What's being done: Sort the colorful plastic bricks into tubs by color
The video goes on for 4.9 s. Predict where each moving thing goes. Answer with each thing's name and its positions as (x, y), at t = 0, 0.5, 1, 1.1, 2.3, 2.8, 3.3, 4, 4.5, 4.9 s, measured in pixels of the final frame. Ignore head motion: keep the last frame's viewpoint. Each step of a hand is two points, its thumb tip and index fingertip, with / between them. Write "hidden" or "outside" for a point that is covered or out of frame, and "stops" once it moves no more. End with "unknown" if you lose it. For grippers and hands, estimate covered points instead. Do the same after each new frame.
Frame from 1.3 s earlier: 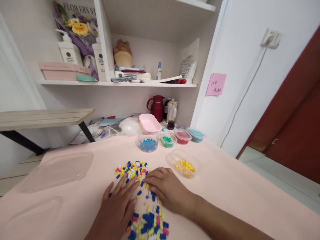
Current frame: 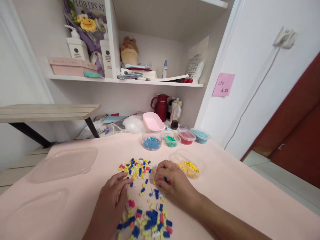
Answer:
small yellow brick: (154, 182) (189, 148) hidden hidden hidden hidden hidden hidden hidden hidden
small yellow brick: hidden hidden hidden hidden (144, 184) (155, 154) (155, 154) (155, 154) (155, 154) (148, 153)
left hand: (126, 185)/(132, 183) (125, 184)/(131, 182) (126, 185)/(130, 183) (126, 184)/(131, 183) (125, 184)/(131, 184) (125, 183)/(128, 183) (123, 182)/(127, 180) (115, 177)/(119, 176) stops
right hand: (160, 180)/(156, 183) (193, 149)/(192, 149) (187, 154)/(181, 153) (174, 169)/(165, 165) (154, 200)/(143, 191) (186, 154)/(178, 150) (165, 177)/(156, 167) (158, 166)/(154, 159) (155, 167)/(153, 157) (153, 156)/(148, 149)

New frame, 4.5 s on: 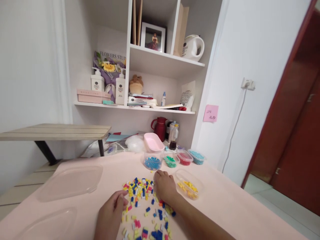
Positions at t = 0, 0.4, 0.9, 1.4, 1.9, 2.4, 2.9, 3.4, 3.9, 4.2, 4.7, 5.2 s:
small yellow brick: hidden hidden hidden hidden hidden hidden hidden hidden hidden hidden (149, 206) (160, 186)
left hand: (124, 194)/(127, 196) (124, 195)/(128, 196) (124, 196)/(129, 197) (122, 195)/(124, 194) (115, 197)/(120, 193) (117, 205)/(125, 200) (117, 208)/(125, 211) (122, 206)/(130, 207) (125, 207)/(134, 208) (130, 207)/(139, 202) (123, 201)/(130, 197) (124, 203)/(130, 199)
right hand: (158, 188)/(155, 177) (156, 176)/(151, 169) (150, 172)/(149, 175) (186, 171)/(185, 173) (174, 183)/(164, 178) (147, 219)/(138, 204) (151, 209)/(138, 202) (152, 211)/(144, 214) (152, 208)/(146, 214) (151, 207)/(144, 206) (154, 208)/(147, 208) (165, 187)/(160, 186)

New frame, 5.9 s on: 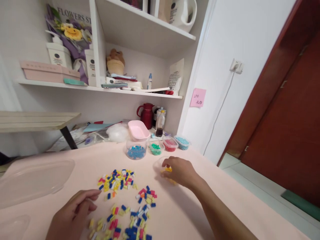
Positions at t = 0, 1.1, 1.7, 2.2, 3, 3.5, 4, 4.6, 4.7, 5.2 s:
clear tub of yellow bricks: (169, 171) (151, 167) stops
small yellow brick: hidden (114, 214) (111, 220) (150, 161) hidden hidden hidden hidden hidden hidden
left hand: (91, 199)/(97, 194) (87, 205)/(101, 200) (88, 207)/(102, 201) (89, 199)/(100, 197) (98, 208)/(114, 196) (100, 214)/(118, 199) (99, 214)/(113, 214) (91, 203)/(105, 199) (92, 204)/(105, 199) (91, 207)/(104, 207)
right hand: (163, 174)/(165, 169) (121, 211)/(109, 213) (117, 221)/(111, 220) (153, 161)/(151, 162) (132, 191)/(123, 189) (129, 199)/(116, 194) (135, 191)/(126, 194) (128, 195)/(123, 199) (130, 193)/(125, 196) (160, 156)/(158, 153)

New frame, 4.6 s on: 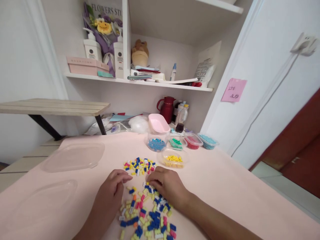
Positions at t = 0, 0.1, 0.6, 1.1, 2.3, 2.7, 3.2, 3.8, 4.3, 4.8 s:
small yellow brick: hidden hidden hidden hidden (136, 186) (142, 185) (149, 183) (151, 186) (151, 185) (151, 183)
left hand: (121, 181)/(132, 180) (121, 182)/(131, 180) (120, 184)/(130, 187) (126, 193)/(140, 191) (120, 191)/(134, 191) (118, 189)/(133, 183) (117, 182)/(126, 181) (111, 185)/(120, 182) (108, 182)/(117, 182) (110, 181)/(119, 181)
right hand: (151, 182)/(147, 185) (153, 180)/(148, 182) (184, 150)/(182, 147) (153, 186)/(143, 182) (149, 188)/(140, 185) (150, 187)/(137, 183) (153, 183)/(147, 185) (153, 185)/(148, 186) (152, 185)/(147, 186) (154, 181)/(147, 181)

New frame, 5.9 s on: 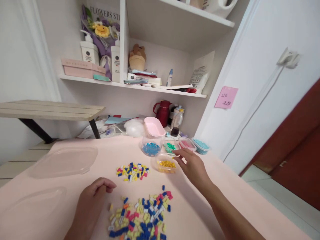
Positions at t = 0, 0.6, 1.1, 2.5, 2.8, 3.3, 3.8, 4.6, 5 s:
left hand: (107, 187)/(112, 188) (111, 191)/(118, 193) (111, 193)/(119, 194) (113, 192)/(119, 195) (112, 193)/(119, 195) (117, 194)/(128, 177) (119, 196)/(131, 180) (119, 199)/(136, 187) (119, 198)/(135, 187)
right hand: (177, 157)/(173, 154) (146, 187)/(142, 171) (150, 182)/(143, 173) (164, 169)/(159, 169) (178, 157)/(174, 150) (141, 205)/(135, 180) (143, 196)/(138, 174) (144, 190)/(136, 179) (146, 183)/(139, 185)

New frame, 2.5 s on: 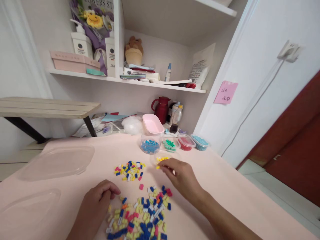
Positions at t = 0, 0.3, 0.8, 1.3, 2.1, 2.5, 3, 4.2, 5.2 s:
left hand: (110, 193)/(117, 196) (109, 194)/(117, 196) (114, 195)/(126, 176) (116, 196)/(129, 180) (117, 200)/(134, 187) (117, 198)/(133, 186) (118, 198)/(133, 186) (118, 194)/(130, 185) (111, 192)/(124, 189)
right hand: (163, 168)/(158, 167) (177, 154)/(173, 148) (140, 205)/(134, 180) (142, 196)/(136, 174) (143, 190)/(134, 179) (145, 182)/(138, 185) (144, 185)/(140, 180) (176, 152)/(172, 146) (141, 197)/(130, 191)

